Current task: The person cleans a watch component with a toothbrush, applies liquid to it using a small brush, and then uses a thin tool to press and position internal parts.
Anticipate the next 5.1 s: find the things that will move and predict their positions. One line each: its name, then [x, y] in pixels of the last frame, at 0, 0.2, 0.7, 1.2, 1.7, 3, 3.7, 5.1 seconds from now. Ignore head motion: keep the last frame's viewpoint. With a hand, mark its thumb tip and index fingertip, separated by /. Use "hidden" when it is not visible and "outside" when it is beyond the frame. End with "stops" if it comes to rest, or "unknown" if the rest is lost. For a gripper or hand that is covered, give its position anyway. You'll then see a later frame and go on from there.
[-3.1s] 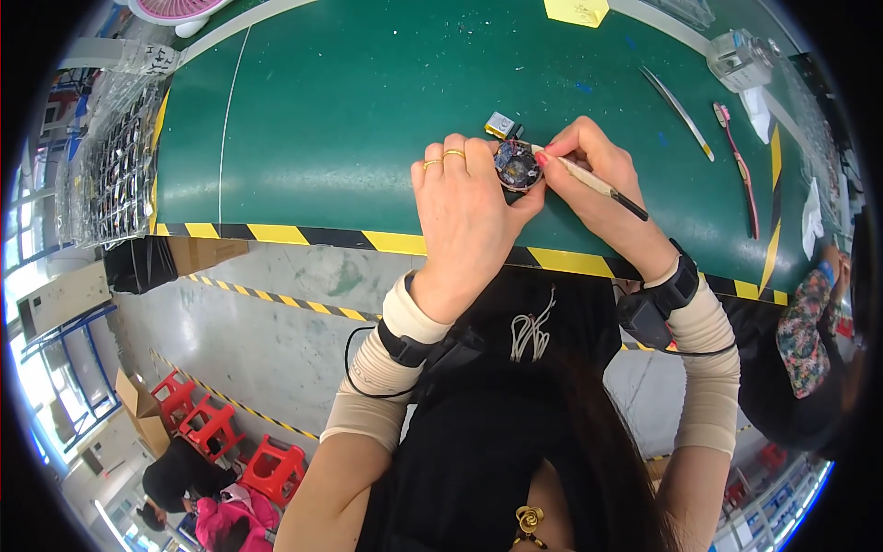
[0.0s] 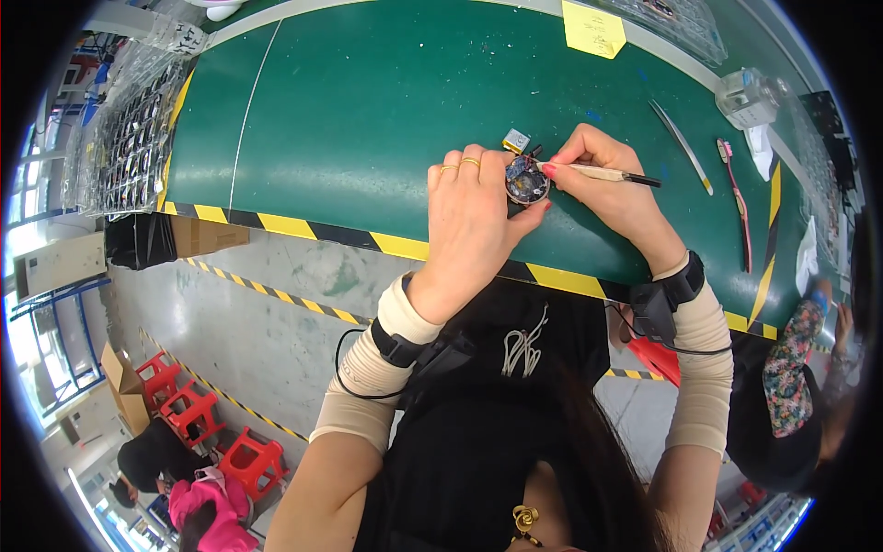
cream stick tool with black end: [600, 172] [601, 174] [598, 191] [597, 193] [602, 191] [591, 195] [584, 214] [585, 217]
right hand: [545, 170]/[559, 170] [545, 171]/[560, 171] [547, 191]/[558, 189] [546, 188]/[560, 185] [547, 179]/[561, 179] [538, 189]/[551, 188] [542, 199]/[553, 193] [542, 201]/[552, 194]

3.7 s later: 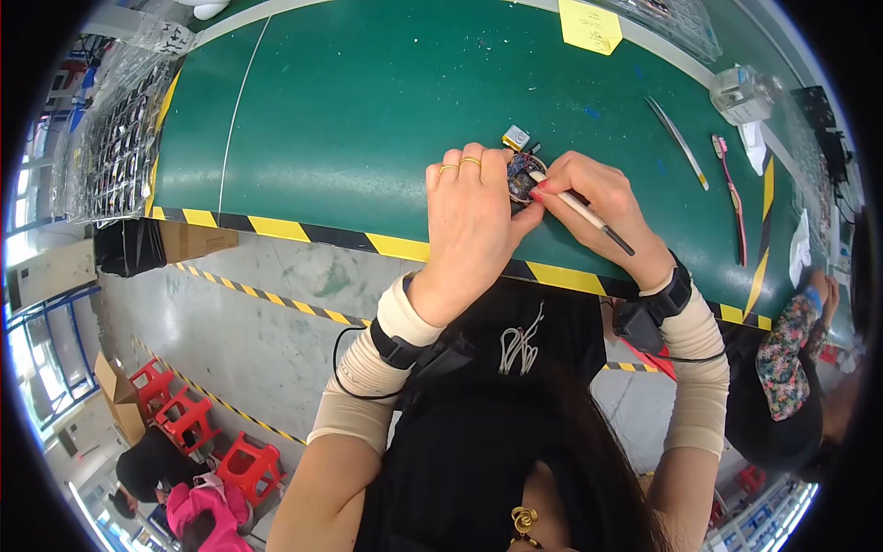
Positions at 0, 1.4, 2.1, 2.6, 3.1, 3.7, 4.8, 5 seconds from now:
round open watch case with attached battery: [524, 177] [526, 177] [525, 174] [524, 174] [524, 173] [533, 188] [535, 199] [533, 201]
cream stick tool with black end: [582, 211] [583, 214] [597, 181] [588, 200] [584, 206] [616, 232] [581, 237] [579, 239]
left hand: [528, 201]/[506, 162] [526, 202]/[508, 163] [534, 202]/[504, 156] [535, 200]/[505, 159] [535, 198]/[504, 158] [538, 227]/[535, 141] [533, 222]/[526, 178] [535, 224]/[526, 179]
right hand: [540, 196]/[551, 190] [540, 198]/[550, 191] [543, 166]/[554, 167] [542, 179]/[550, 179] [539, 188]/[545, 185] [581, 206]/[588, 201] [543, 214]/[554, 208] [544, 212]/[556, 207]

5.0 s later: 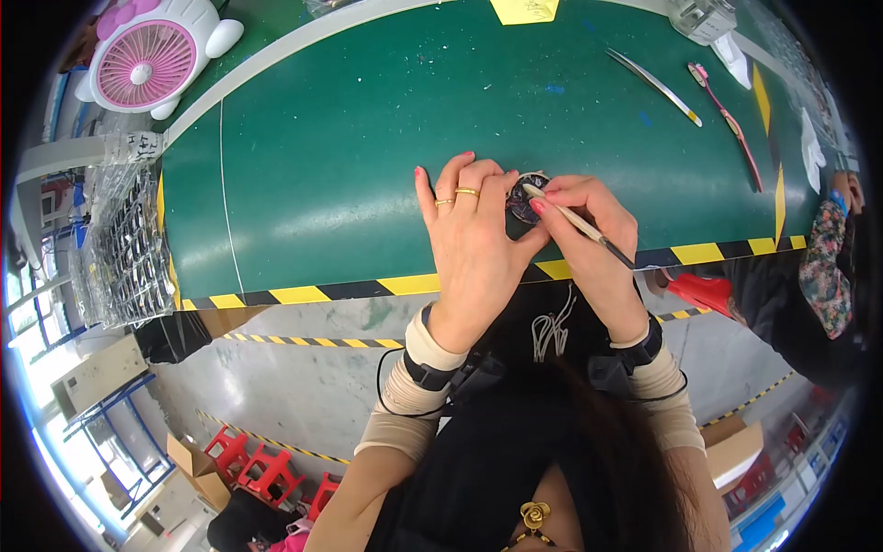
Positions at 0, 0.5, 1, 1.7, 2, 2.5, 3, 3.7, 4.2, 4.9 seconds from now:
left hand: [536, 218]/[512, 179] [532, 213]/[510, 178] [531, 210]/[511, 176] [536, 217]/[514, 167] [541, 215]/[523, 162] [533, 213]/[523, 165] [528, 212]/[521, 165] [528, 212]/[522, 167] [538, 207]/[523, 161] [543, 216]/[525, 173]

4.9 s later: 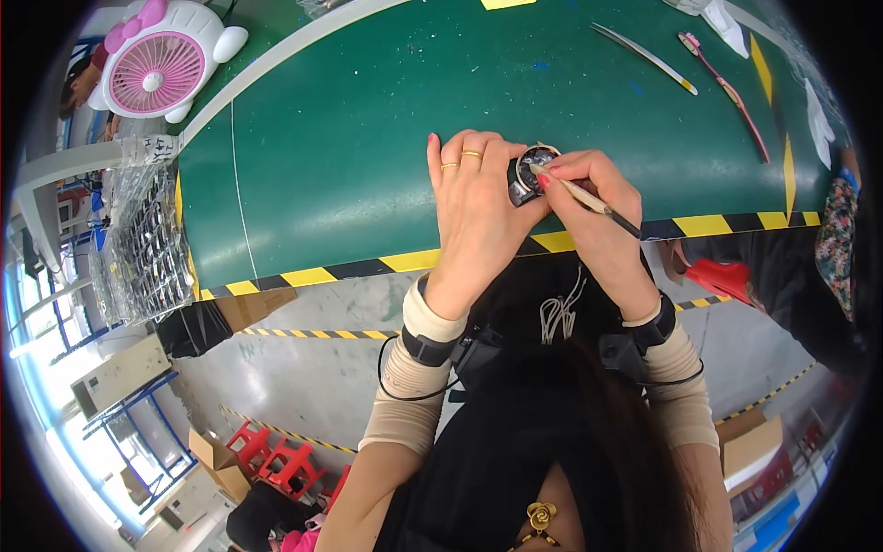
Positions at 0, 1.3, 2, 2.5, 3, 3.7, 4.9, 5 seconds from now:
round open watch case with attached battery: [533, 170] hidden [534, 170] [532, 169] [530, 172] [528, 172] [530, 152] [532, 151]
cream stick tool with black end: [586, 199] [575, 210] [579, 212] [580, 207] [590, 185] [583, 188] [624, 81] [624, 81]
metal tweezers with yellow band: [647, 55] [647, 55] [647, 55] [647, 55] [647, 55] [647, 55] [637, 32] [640, 44]
right hand: [543, 181]/[553, 172] [541, 191]/[550, 182] [542, 186]/[550, 179] [543, 181]/[548, 174] [549, 180]/[550, 175] [549, 181]/[547, 179] [649, 56]/[630, 35] [644, 63]/[619, 34]

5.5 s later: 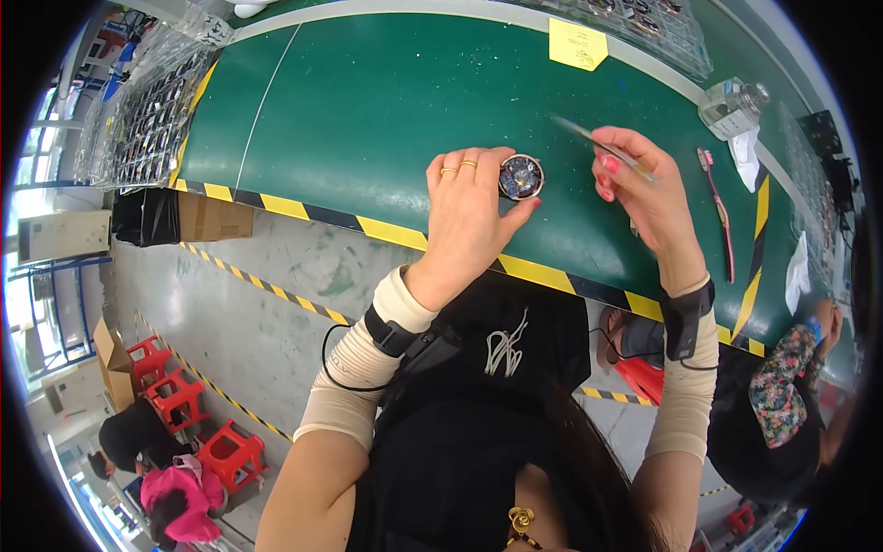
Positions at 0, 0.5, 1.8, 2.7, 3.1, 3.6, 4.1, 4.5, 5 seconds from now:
metal tweezers with yellow band: [607, 148] [600, 181] [589, 182] [595, 183] [585, 185] [587, 186] [588, 185] [582, 188] [582, 192]
right hand: [600, 158]/[585, 135] [577, 182]/[572, 175] [564, 190]/[560, 176] [568, 186]/[559, 175] [560, 183]/[551, 170] stops

